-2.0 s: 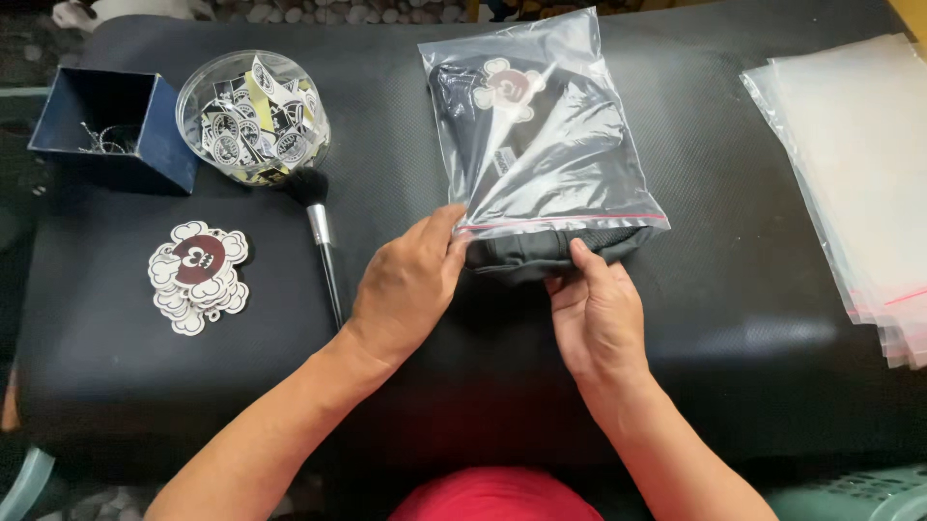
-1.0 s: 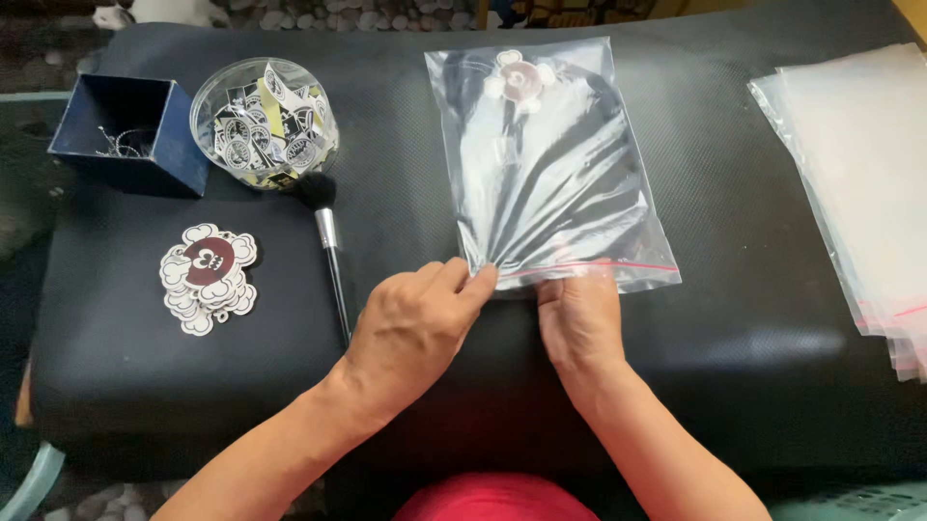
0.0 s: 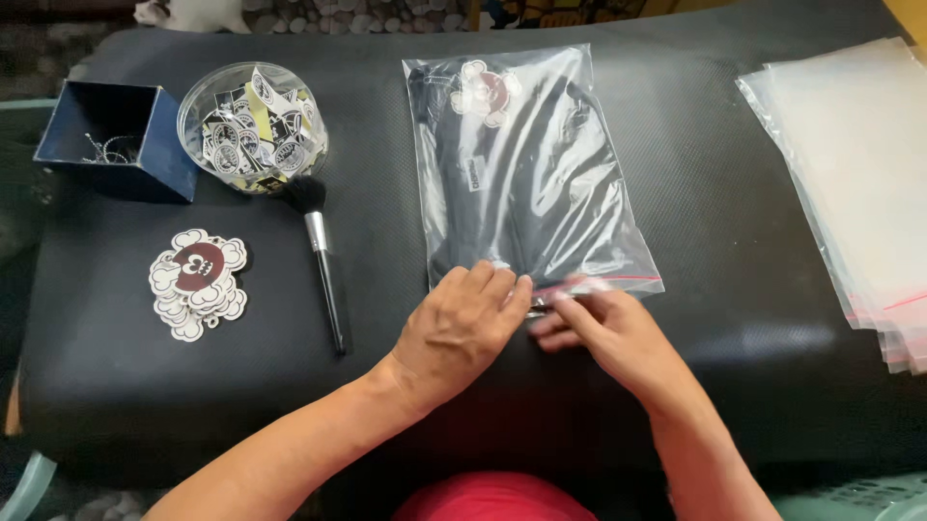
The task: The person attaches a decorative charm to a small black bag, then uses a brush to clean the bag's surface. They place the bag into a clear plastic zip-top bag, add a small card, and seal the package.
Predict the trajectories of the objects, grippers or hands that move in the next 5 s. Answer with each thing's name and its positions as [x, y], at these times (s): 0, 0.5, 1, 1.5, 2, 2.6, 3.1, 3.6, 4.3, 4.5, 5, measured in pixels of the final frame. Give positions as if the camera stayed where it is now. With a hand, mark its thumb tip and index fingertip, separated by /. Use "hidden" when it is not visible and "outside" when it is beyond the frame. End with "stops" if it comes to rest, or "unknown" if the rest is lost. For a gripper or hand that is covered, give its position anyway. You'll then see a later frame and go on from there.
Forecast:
clear plastic zip-top bag: [521, 179] [516, 181] [517, 180] [515, 182] [514, 182] [509, 181] [500, 144] [500, 142] [504, 138] [501, 116] [488, 182]
small black fabric bag with tag: [519, 174] [516, 172] [516, 171] [511, 173] [509, 176] [502, 158] stops
narrow black logo card: hidden hidden hidden hidden hidden hidden hidden hidden [299, 94] [306, 89] [409, 87]
left hand: [509, 289]/[523, 285] [506, 287]/[519, 284] [507, 287]/[509, 292] [468, 305]/[464, 285] [466, 295]/[462, 297] [466, 307]/[456, 313] [461, 299]/[463, 312] [462, 301]/[461, 313] [461, 299]/[464, 311] [462, 297]/[462, 313] [456, 294]/[462, 302]
right hand: [553, 293]/[543, 305] [579, 279]/[567, 247] [589, 270]/[581, 254] [588, 271]/[583, 259] [585, 278]/[580, 272] [598, 254]/[600, 256] [314, 128]/[322, 123] [290, 141]/[297, 121] [283, 60]/[276, 73] [298, 48]/[290, 61] [460, 82]/[432, 88]

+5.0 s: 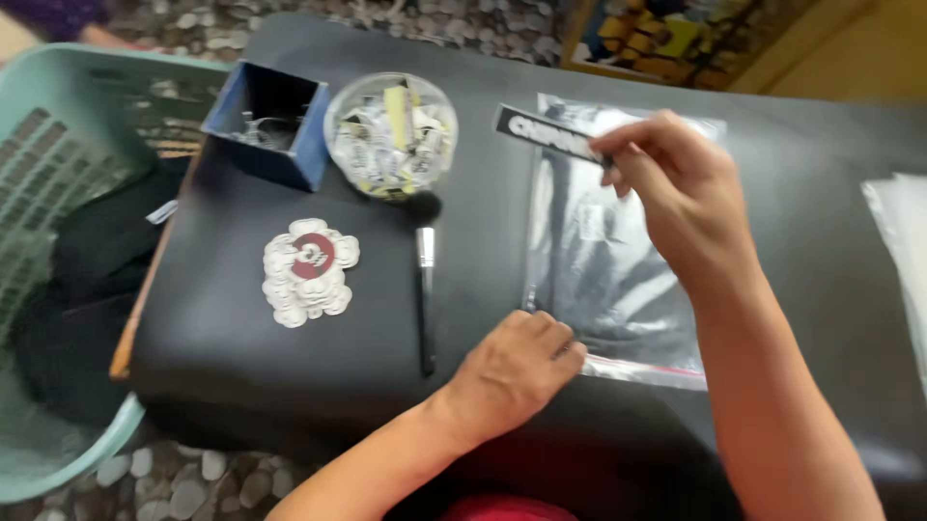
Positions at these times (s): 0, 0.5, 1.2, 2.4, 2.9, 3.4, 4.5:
clear plastic zip-top bag: [620, 246] [659, 244] [652, 244] [639, 245] [635, 244] stops
small black fabric bag with tag: [617, 239] [617, 239] [617, 239] [617, 239] [617, 239] [617, 239] [643, 241]
narrow black logo card: [553, 137] [639, 428] [639, 315] [653, 253] stops
left hand: [563, 347]/[568, 356] [613, 315]/[602, 325] [622, 331]/[620, 325] [539, 351]/[566, 342] [531, 357]/[519, 328] [520, 359]/[524, 313] [688, 398]/[701, 387]
right hand: [631, 155]/[602, 155] [723, 446]/[693, 434] [645, 357]/[654, 344] [709, 393]/[727, 350] [759, 376]/[761, 351] [742, 380]/[745, 348] [740, 384]/[750, 350]

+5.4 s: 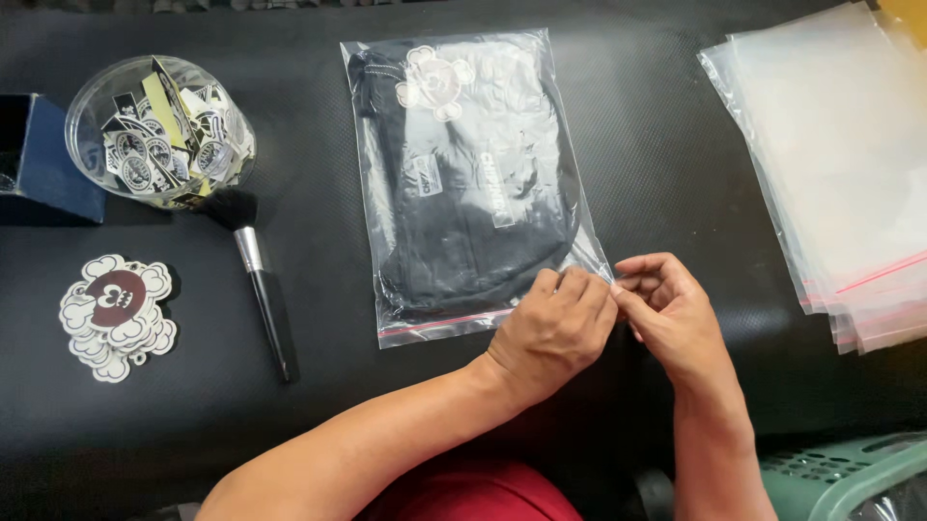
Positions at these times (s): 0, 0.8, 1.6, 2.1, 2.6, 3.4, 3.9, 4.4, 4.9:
left hand: [598, 299]/[597, 298] [588, 297]/[582, 307] [590, 299]/[582, 311] [593, 295]/[582, 308] [595, 293]/[582, 308] [597, 291]/[577, 309] [584, 294]/[573, 307] [577, 292]/[571, 308] [570, 289]/[567, 306]
right hand: [612, 288]/[621, 267] [609, 285]/[603, 303] [603, 287]/[599, 302] [598, 285]/[593, 303] [598, 287]/[595, 304] [593, 291]/[590, 299] [645, 298]/[658, 268] [620, 286]/[615, 283] [618, 285]/[614, 287]

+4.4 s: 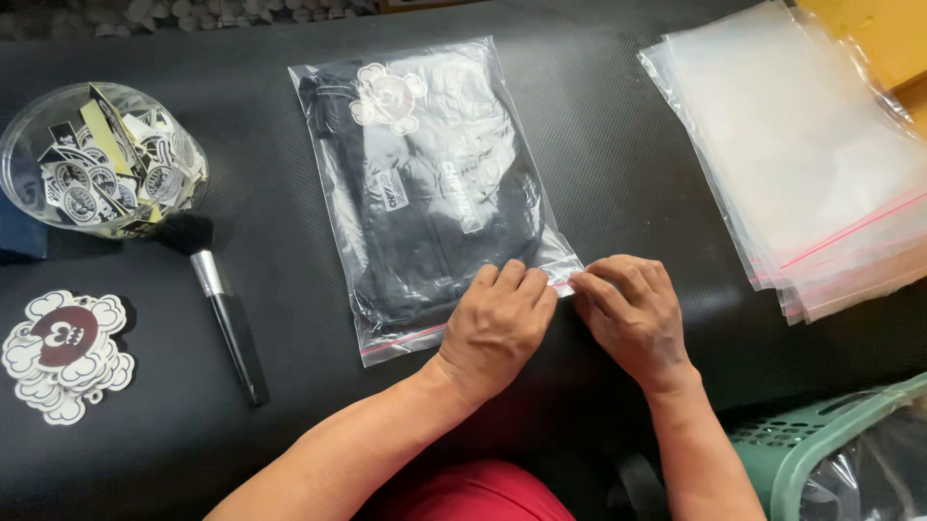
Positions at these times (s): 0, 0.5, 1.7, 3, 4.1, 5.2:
right hand: [580, 279]/[575, 277] [578, 279]/[574, 281] [554, 282]/[553, 285] stops

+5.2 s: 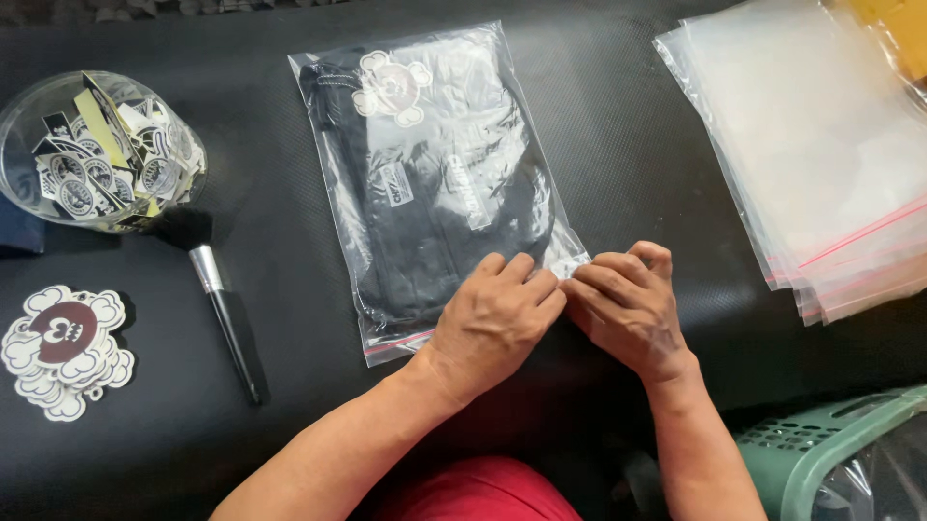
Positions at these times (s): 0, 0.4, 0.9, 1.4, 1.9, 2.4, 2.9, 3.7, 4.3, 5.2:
left hand: [540, 290]/[541, 308] [539, 290]/[542, 306] [540, 296]/[539, 311] [531, 309]/[533, 312] [480, 336]/[496, 319] [526, 315]/[526, 314] [533, 315]/[523, 314] [531, 313]/[520, 311] [525, 310]/[517, 310] [510, 311]/[506, 324]
right hand: [564, 281]/[564, 290] [574, 275]/[574, 281] [588, 271]/[580, 281] [576, 285]/[590, 247] [574, 288]/[586, 258] [579, 290]/[592, 257] [551, 292]/[550, 319] [544, 296]/[549, 323] [535, 297]/[544, 322] [531, 303]/[525, 302]

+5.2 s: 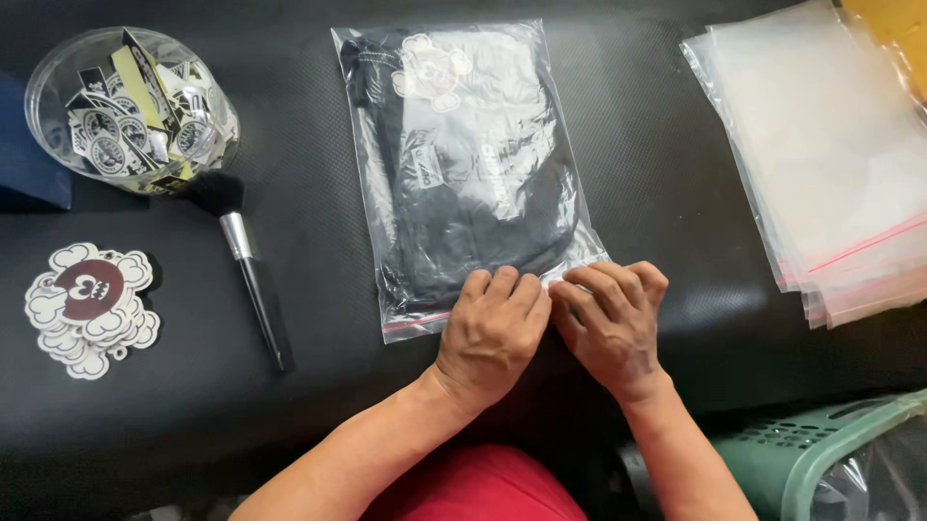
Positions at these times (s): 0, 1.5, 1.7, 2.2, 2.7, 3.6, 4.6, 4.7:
left hand: [539, 292]/[534, 305] [520, 299]/[519, 305] [517, 298]/[519, 300] [521, 297]/[521, 299] [519, 300]/[518, 300] [381, 346]/[365, 336] [392, 323]/[395, 348] [393, 324]/[397, 346]
right hand: [556, 287]/[552, 285] [553, 283]/[554, 292] [556, 284]/[548, 286] [551, 284]/[548, 291] [569, 281]/[563, 287] [568, 280]/[566, 292] [428, 339]/[429, 324] [422, 336]/[419, 327]

